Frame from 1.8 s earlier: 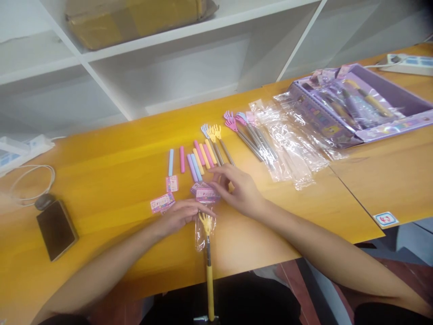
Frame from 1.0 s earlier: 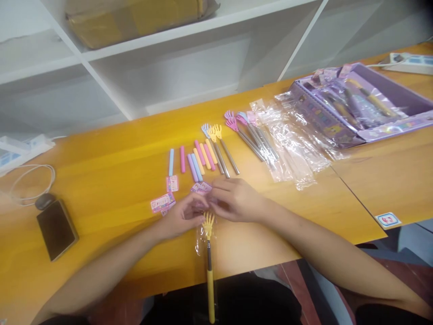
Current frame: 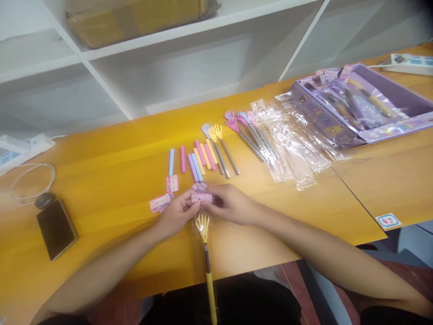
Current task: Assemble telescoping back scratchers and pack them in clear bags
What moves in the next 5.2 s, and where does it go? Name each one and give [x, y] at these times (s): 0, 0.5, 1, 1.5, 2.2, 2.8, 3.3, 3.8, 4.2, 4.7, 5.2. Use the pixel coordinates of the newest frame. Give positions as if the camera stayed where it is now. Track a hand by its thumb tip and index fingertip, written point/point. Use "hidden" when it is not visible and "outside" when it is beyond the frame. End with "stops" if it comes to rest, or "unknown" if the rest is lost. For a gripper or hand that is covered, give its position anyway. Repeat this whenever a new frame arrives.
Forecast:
yellow back scratcher in clear bag: [208, 262] [208, 263] [208, 263] [208, 264] [206, 263] [342, 179] [356, 125] [366, 89] stops
pink label card: [202, 197] [202, 198] [202, 198] [202, 200] [197, 201] hidden outside [374, 31] stops
telescoping metal rod with yellow claw: [227, 150] [227, 150] [227, 150] [227, 150] [227, 150] [227, 150] [227, 150] [227, 150] [227, 150] [228, 148] [222, 135]
left hand: [203, 203]/[204, 202] [201, 204]/[206, 199] [198, 202]/[206, 198] [202, 204]/[203, 204] [204, 217]/[198, 199] [192, 207]/[201, 199] [194, 206]/[202, 203] [196, 205]/[203, 206] [198, 207]/[202, 212] [200, 208]/[202, 215] [201, 210]/[203, 216]
right hand: [202, 205]/[202, 204] [204, 207]/[203, 206] [206, 208]/[203, 205] [204, 207]/[202, 206] [206, 265]/[206, 259] [303, 203]/[285, 209] unknown

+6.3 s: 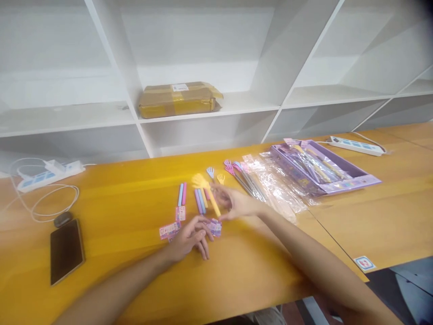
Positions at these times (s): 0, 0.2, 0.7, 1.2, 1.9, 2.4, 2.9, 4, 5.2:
telescoping metal rod with yellow claw: [208, 209] [203, 217] [243, 195] [240, 196] [239, 194] [238, 195] [237, 197] [237, 199] [221, 192]
yellow handle grip: [205, 224] [202, 233] [204, 222] [205, 224] [206, 225] [205, 224] [205, 224] [204, 222] [184, 197]
left hand: [206, 231]/[209, 227] [207, 231]/[207, 230] [204, 226]/[211, 226] [203, 227]/[208, 215] [204, 228]/[210, 217] [204, 228]/[208, 217] [204, 228]/[209, 217] [201, 226]/[208, 218] [173, 200]/[170, 207]

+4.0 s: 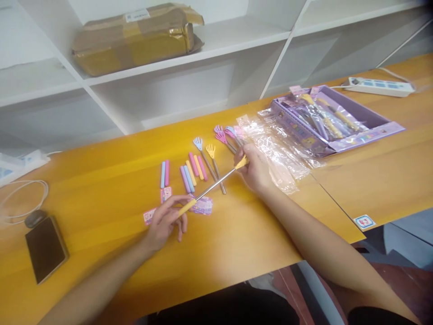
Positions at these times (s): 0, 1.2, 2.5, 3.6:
telescoping metal rod with yellow claw: [221, 181] [206, 171] [207, 183] [207, 187]
yellow handle grip: [185, 209] [163, 181] [173, 191] [175, 194]
left hand: [184, 211]/[194, 199] [151, 184]/[151, 192] [161, 195]/[161, 201] [163, 198]/[164, 203]
right hand: [245, 144]/[242, 156] [230, 155]/[236, 167] [225, 166]/[231, 180] [222, 171]/[228, 184]

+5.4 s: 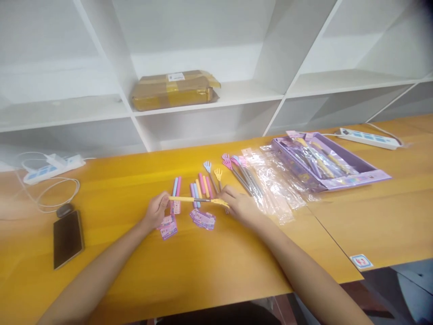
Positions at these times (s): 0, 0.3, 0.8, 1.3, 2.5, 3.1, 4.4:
telescoping metal rod with yellow claw: [206, 200] [206, 197] [209, 183] [205, 180] [189, 161] [202, 151] [212, 152]
yellow handle grip: [180, 199] [177, 192] [180, 186] hidden [109, 171] hidden [114, 163]
left hand: [168, 196]/[169, 206] [163, 189]/[162, 194] [175, 196]/[171, 194] [182, 189]/[183, 190] [131, 163]/[127, 177] [111, 164]/[102, 175] [117, 154]/[110, 163]
right hand: [223, 202]/[216, 199] [223, 198]/[215, 195] [225, 184]/[217, 186] [223, 179]/[212, 177] [241, 154]/[231, 155] [285, 136]/[285, 139] [289, 136]/[293, 145]

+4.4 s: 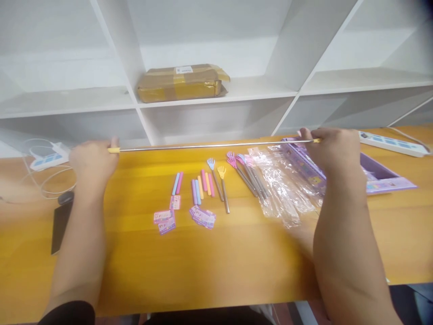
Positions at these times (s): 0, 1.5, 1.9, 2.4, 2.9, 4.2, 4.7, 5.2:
telescoping metal rod with yellow claw: [215, 145] [201, 178] [200, 178] [214, 144] [214, 144] [214, 145] [223, 144] [225, 145]
yellow handle grip: [112, 150] [185, 179] [185, 178] [99, 154] [101, 153] [94, 154] [101, 154] [104, 154]
left hand: [117, 142]/[110, 152] [186, 174]/[177, 186] [186, 173]/[176, 185] [104, 144]/[96, 159] [103, 142]/[93, 162] [92, 143]/[83, 161] [103, 143]/[94, 161] [108, 145]/[100, 163]
right hand: [301, 133]/[303, 143] [218, 178]/[215, 179] [217, 171]/[216, 177] [301, 121]/[319, 136] [306, 128]/[321, 140] [314, 126]/[330, 140] [329, 126]/[333, 142] unknown

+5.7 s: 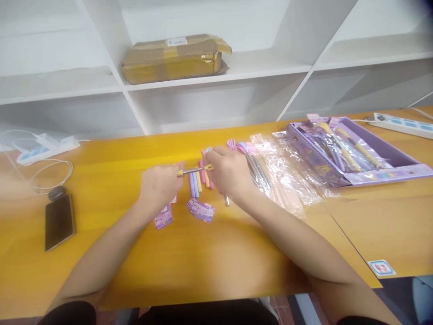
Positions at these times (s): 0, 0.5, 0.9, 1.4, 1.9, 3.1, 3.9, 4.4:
telescoping metal rod with yellow claw: [197, 170] [195, 169] [194, 168] [191, 153] [206, 134] [242, 133] [196, 171] [198, 165]
yellow handle grip: [179, 172] [179, 171] [178, 171] [146, 154] [96, 147] [98, 155] [182, 172] [180, 174]
left hand: [182, 166]/[175, 181] [183, 167]/[171, 180] [180, 166]/[169, 179] [145, 147]/[136, 162] [101, 137]/[90, 155] [101, 139]/[88, 166] [183, 167]/[176, 177] [183, 175]/[181, 180]
right hand: [210, 150]/[212, 164] [206, 163]/[209, 169] [206, 164]/[210, 170] [231, 150]/[236, 159] [292, 121]/[307, 130] [348, 88]/[363, 115] [202, 162]/[207, 168] [264, 165]/[271, 162]

